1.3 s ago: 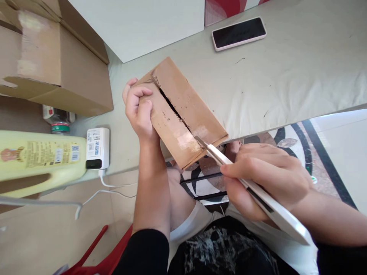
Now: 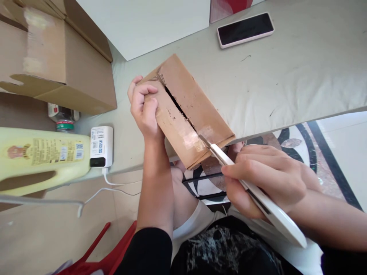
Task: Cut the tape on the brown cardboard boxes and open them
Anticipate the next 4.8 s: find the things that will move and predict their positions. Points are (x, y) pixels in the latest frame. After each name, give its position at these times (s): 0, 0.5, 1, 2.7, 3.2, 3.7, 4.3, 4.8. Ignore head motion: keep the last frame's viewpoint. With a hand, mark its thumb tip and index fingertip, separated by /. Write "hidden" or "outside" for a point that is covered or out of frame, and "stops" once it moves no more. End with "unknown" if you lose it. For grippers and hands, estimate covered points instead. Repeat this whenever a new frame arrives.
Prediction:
brown cardboard box: (186, 112) (185, 112) (186, 112) (187, 112) (184, 112) (166, 107) (183, 94) (194, 91)
white utility knife: hidden hidden hidden (284, 124) (233, 98) (234, 96) stops
left hand: (151, 98)/(155, 95) (150, 94)/(155, 96) (150, 93)/(155, 95) (149, 92)/(155, 96) (147, 95)/(151, 97) (126, 100)/(128, 100) (133, 95)/(146, 102) (139, 96)/(153, 97)
right hand: (230, 172)/(233, 186) (227, 165)/(227, 177) (233, 171)/(229, 180) (243, 134)/(247, 126) (238, 112)/(227, 93) (221, 121)/(215, 124) (229, 106)/(227, 94) unknown

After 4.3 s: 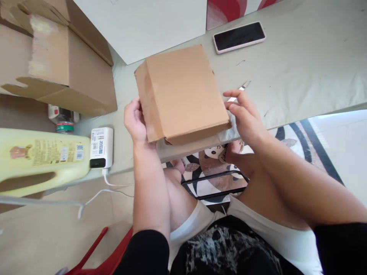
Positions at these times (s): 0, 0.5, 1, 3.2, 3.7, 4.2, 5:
brown cardboard box: (182, 95) (193, 93) (201, 94) (173, 79) outside outside outside
left hand: (135, 97)/(147, 103) (141, 98)/(154, 99) (149, 97)/(161, 102) (109, 102)/(115, 101) (135, 102)/(136, 98) (149, 92)/(152, 90) (109, 114)/(107, 115)

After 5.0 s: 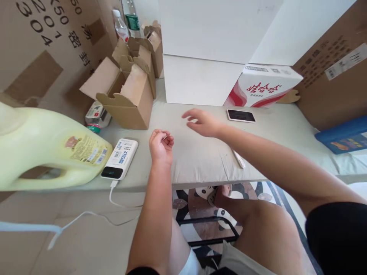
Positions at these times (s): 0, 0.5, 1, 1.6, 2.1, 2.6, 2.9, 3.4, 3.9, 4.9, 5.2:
white utility knife: (239, 159) (239, 159) (239, 159) (239, 159) (239, 159) (239, 159) (239, 159) (239, 159) hidden hidden (264, 146)
brown cardboard box: (125, 95) (128, 94) (198, 145) (204, 136) (218, 150) (219, 165) (216, 163) (203, 144) (212, 140) (213, 144) (212, 143)
left hand: (166, 135)/(160, 134) (145, 138)/(140, 139) (152, 130)/(162, 130) (194, 133)/(198, 131) unknown
right hand: (189, 124)/(182, 120) (135, 116)/(125, 109) (251, 154)/(242, 157) (253, 153)/(242, 145) (268, 159)/(272, 158) (285, 162)/(271, 165) (269, 162)/(266, 169) (262, 159)/(248, 156) (276, 172)/(261, 161) (238, 154)/(240, 148) (272, 157)/(267, 148)

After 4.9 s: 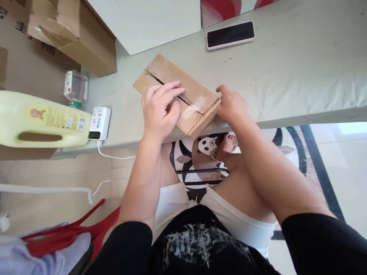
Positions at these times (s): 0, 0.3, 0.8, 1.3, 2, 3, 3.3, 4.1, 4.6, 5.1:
white utility knife: hidden (228, 79) (247, 101) (233, 121) (237, 113) (235, 114) (238, 114) (225, 96) (227, 88) (227, 88)
brown cardboard box: (179, 95) (178, 95) (178, 95) (178, 95) (178, 94) (177, 95) (177, 95) (170, 101) (166, 103) (164, 98)
right hand: (210, 102)/(214, 93) (233, 93)/(225, 80) (243, 95)/(238, 99) (225, 122)/(224, 124) (225, 113)/(227, 116) (224, 114)/(227, 116) (231, 105)/(235, 112) (218, 114)/(210, 103) (204, 128)/(197, 117) (197, 128)/(190, 104)

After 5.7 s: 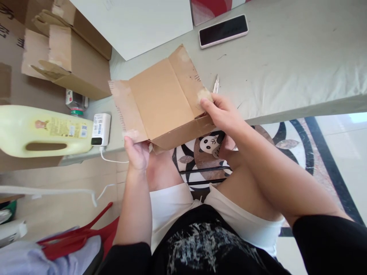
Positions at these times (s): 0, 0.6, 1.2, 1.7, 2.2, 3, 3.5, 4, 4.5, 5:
brown cardboard box: (162, 103) (164, 117) (153, 122) (160, 127) (159, 83) (168, 43) (309, 20) outside outside hidden
right hand: (198, 98)/(201, 110) (204, 93)/(210, 110) (203, 104)/(202, 102) (197, 109)/(201, 111) (218, 76)/(218, 87) (213, 75)/(217, 82) (300, 90)/(322, 95) outside outside (192, 40)/(188, 36)

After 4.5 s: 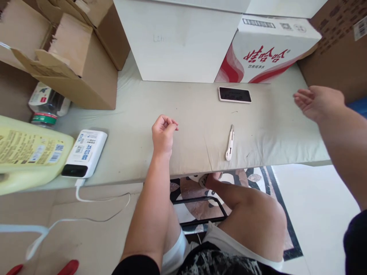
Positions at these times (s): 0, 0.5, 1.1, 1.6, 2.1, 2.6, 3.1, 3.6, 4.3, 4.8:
brown cardboard box: (69, 61) (69, 61) (71, 66) (141, 108) (187, 144) (190, 130) (191, 139) stops
left hand: (175, 126)/(170, 126) (151, 130)/(144, 131) (119, 129)/(112, 131) (82, 144)/(74, 145) (115, 121)/(140, 116) (157, 124)/(161, 129) (161, 126)/(159, 112) (159, 126)/(165, 113) (162, 127)/(164, 114) (156, 124)/(163, 118)
right hand: (302, 96)/(305, 92) (232, 100)/(230, 97) (57, 77)/(60, 85) (172, 109)/(172, 108) (231, 166)/(226, 166) (234, 153)/(236, 148) (240, 162)/(229, 146) (235, 161)/(229, 145) (235, 163)/(225, 149) (244, 159)/(238, 135)

